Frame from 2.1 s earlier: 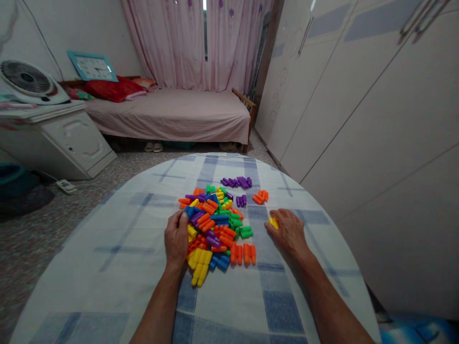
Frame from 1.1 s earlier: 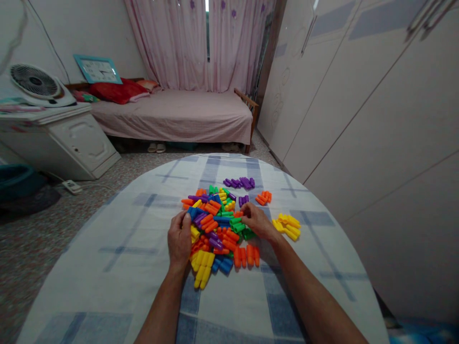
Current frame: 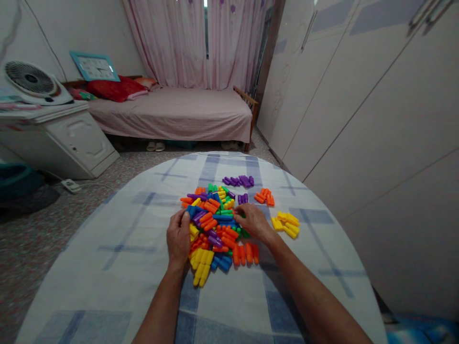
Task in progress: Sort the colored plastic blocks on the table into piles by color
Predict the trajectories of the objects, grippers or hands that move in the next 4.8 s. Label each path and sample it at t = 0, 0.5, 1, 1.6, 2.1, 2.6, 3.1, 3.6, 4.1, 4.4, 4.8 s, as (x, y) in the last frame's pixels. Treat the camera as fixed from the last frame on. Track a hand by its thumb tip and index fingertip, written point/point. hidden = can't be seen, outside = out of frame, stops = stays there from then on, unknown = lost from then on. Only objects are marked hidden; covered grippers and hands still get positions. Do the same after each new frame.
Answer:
small orange block: hidden (235, 206) (276, 191) (274, 198) (274, 198) hidden hidden hidden hidden hidden hidden
orange double-tube block: (252, 253) (252, 253) (252, 253) (252, 253) (251, 251) (275, 196) (273, 200) (273, 200) hidden hidden hidden
orange double-tube block: (239, 254) (239, 254) (239, 254) (239, 254) (239, 254) (239, 254) (239, 254) (253, 238) (267, 196) stops
right hand: (236, 214)/(235, 213) (233, 215)/(234, 212) (278, 192)/(279, 192) (263, 210)/(260, 209) (249, 260)/(241, 245) (271, 199)/(273, 189) (252, 229)/(251, 220) (252, 243)/(250, 229) (263, 202)/(266, 194) (262, 215)/(261, 210) (259, 226)/(255, 220)

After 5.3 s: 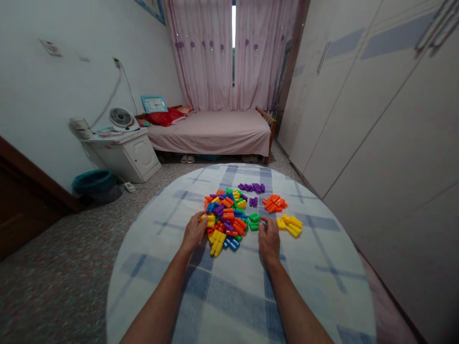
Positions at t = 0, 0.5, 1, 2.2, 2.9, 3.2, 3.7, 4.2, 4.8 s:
yellow block: (209, 220) (203, 221) (201, 220) (275, 216) (300, 223) stops
left hand: (206, 219)/(206, 213) (199, 224)/(199, 217) (203, 224)/(203, 218) (231, 227)/(236, 219) (201, 225)/(203, 219) (216, 226)/(220, 216) (266, 231)/(268, 225) (263, 225)/(265, 223) (256, 224)/(261, 220)
right hand: (262, 223)/(259, 219) (260, 225)/(258, 220) (260, 225)/(257, 220) (272, 220)/(280, 206) (299, 221)/(303, 218) (279, 219)/(276, 212) (286, 221)/(280, 214) (282, 221)/(280, 215) (280, 219)/(274, 216)

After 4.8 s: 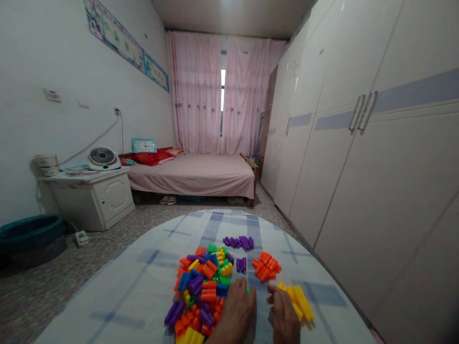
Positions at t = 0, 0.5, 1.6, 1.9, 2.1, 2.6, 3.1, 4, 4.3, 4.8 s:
bunch of green blocks: (248, 288) (238, 273) (152, 289) (150, 290) (149, 291) (142, 299) (142, 299) (162, 276) (168, 270) (164, 270)
blue block: (184, 281) (184, 281) (184, 281) (184, 281) (184, 281) (181, 288) (145, 285) (143, 334) stops
left hand: (246, 301)/(252, 291) (238, 276)/(248, 264) (158, 288)/(162, 276) (160, 283)/(157, 274) (162, 279)/(163, 268) (183, 291)/(188, 275) (149, 284)/(151, 275) (167, 281)/(164, 272) (176, 267)/(176, 256) (189, 282)/(192, 274)
right hand: (277, 296)/(269, 288) (279, 296)/(270, 289) (260, 298)/(258, 296) stops

